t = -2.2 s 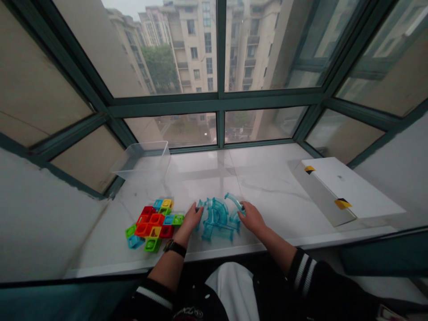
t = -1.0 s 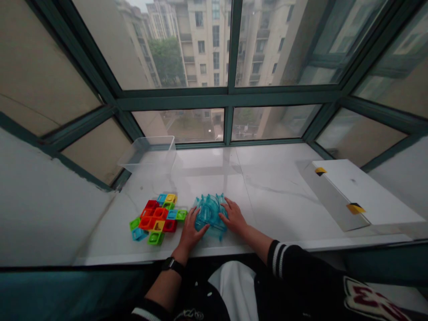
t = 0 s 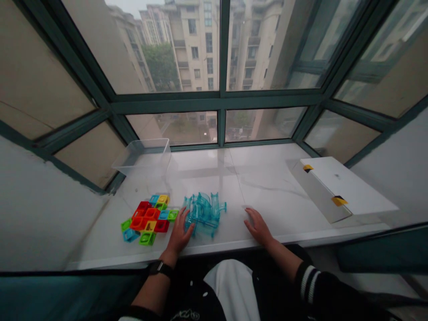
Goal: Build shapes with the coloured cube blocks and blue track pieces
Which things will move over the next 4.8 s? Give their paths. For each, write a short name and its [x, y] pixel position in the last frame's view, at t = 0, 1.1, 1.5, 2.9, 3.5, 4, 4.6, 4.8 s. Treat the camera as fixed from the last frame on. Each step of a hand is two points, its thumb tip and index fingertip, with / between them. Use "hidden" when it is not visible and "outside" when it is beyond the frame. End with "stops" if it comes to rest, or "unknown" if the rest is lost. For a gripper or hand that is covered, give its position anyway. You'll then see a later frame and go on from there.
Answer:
pile of translucent blue track pieces: [203, 213] [203, 213] [203, 213] [223, 214] [224, 215] stops
straight blue track piece: hidden hidden hidden hidden [238, 201] [242, 202] [252, 196] [257, 194]
left hand: [193, 223]/[190, 211] [174, 225]/[178, 224] [193, 215]/[188, 205] [222, 224]/[213, 206] [220, 225]/[214, 206] [224, 227]/[224, 212] stops
right hand: [246, 220]/[245, 210] [246, 220]/[241, 218] [240, 217]/[237, 207] [235, 221]/[234, 209] [240, 218]/[239, 205] [243, 217]/[243, 205] [250, 207]/[252, 199] [252, 205]/[255, 198]

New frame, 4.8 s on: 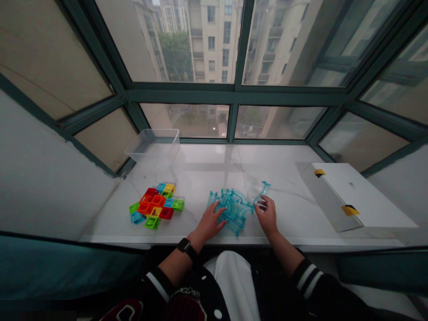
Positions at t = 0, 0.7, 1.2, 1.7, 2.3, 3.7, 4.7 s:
straight blue track piece: [261, 193] [254, 195] [247, 194] [228, 212] [235, 207] [282, 190] [284, 189]
left hand: [225, 221]/[226, 209] [243, 214]/[248, 208] [233, 206]/[233, 196] [217, 207]/[216, 195] [215, 203]/[213, 194] [198, 215]/[198, 210] [198, 216]/[199, 212]
right hand: [256, 204]/[260, 197] [253, 208]/[254, 198] [245, 210]/[247, 199] [233, 219]/[228, 208] [242, 215]/[243, 201] [282, 199]/[290, 197] [283, 199]/[291, 197]

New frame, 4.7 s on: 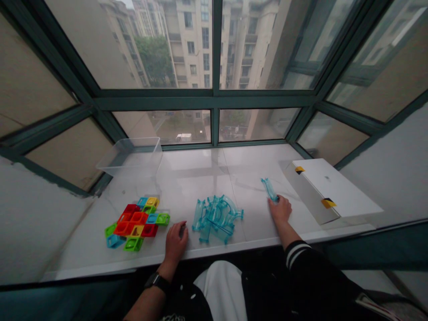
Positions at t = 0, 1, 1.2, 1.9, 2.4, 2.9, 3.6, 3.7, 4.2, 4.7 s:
curved blue track piece: hidden hidden hidden hidden hidden [222, 197] [219, 203] [220, 202] [235, 196] [254, 187]
left hand: [186, 229]/[187, 224] [186, 231]/[187, 224] [186, 230]/[187, 224] [203, 224]/[204, 215] [222, 229]/[224, 218] [221, 219]/[221, 212] [221, 215]/[221, 213] [221, 215]/[222, 212] [236, 217]/[238, 207] [255, 205]/[251, 195]
right hand: [270, 199]/[277, 196] [239, 210]/[237, 202] [235, 216]/[231, 210] [235, 213]/[233, 207] [236, 208]/[236, 206] [228, 212]/[228, 206] [226, 220]/[222, 218] [228, 219]/[224, 218] [242, 211]/[239, 210] [257, 201]/[254, 199]

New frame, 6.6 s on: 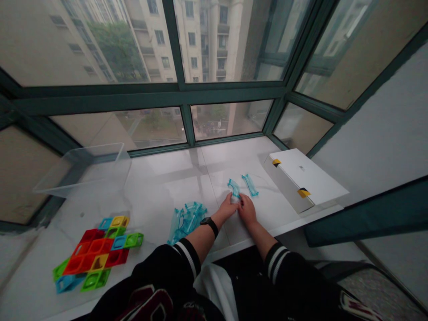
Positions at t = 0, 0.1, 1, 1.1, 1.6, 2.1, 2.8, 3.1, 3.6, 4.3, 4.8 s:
straight blue track piece: hidden hidden [192, 248] [192, 248] [192, 248] [192, 247] [191, 247] [189, 250] [182, 255] [166, 261] [180, 257]
right hand: [240, 203]/[237, 195] [240, 204]/[238, 195] [214, 221]/[210, 218] [216, 221]/[211, 219] [211, 235]/[210, 234] [206, 246]/[206, 244] [206, 251]/[203, 243] [210, 246]/[204, 241] [210, 247]/[202, 237] [208, 246]/[202, 241] [206, 242]/[201, 238]

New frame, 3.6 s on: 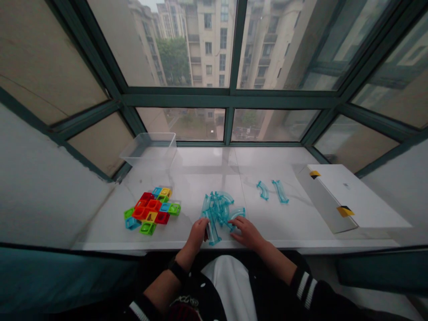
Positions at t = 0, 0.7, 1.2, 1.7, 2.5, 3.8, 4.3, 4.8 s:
straight blue track piece: [212, 230] [200, 229] [211, 231] [214, 218] [226, 219] [246, 190] stops
left hand: [209, 219]/[207, 227] [208, 220]/[204, 232] [213, 217]/[214, 225] [217, 211]/[217, 209] [228, 220]/[225, 211] [247, 205]/[242, 195] stops
right hand: [233, 234]/[228, 223] [232, 232]/[227, 226] [232, 227]/[228, 222] [227, 230]/[221, 224] [232, 223]/[228, 219] [253, 204]/[250, 195] stops

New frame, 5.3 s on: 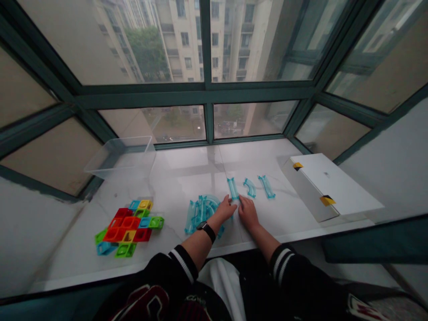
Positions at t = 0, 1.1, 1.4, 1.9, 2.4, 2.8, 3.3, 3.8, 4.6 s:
straight blue track piece: hidden hidden hidden [189, 217] [189, 217] [189, 217] [186, 218] [188, 209] [197, 208]
left hand: [236, 207]/[229, 195] [234, 208]/[229, 195] [236, 208]/[229, 195] [196, 206]/[197, 202] [199, 218]/[197, 222] [194, 220]/[193, 224] [190, 221]/[189, 226] [189, 218]/[190, 222] [199, 222]/[194, 217]
right hand: [241, 206]/[237, 196] [241, 206]/[238, 196] [241, 206]/[238, 196] [243, 207]/[241, 204] [226, 223]/[226, 212] [219, 232]/[219, 216] [218, 229]/[218, 215] [219, 229]/[218, 216] [220, 224]/[220, 210]

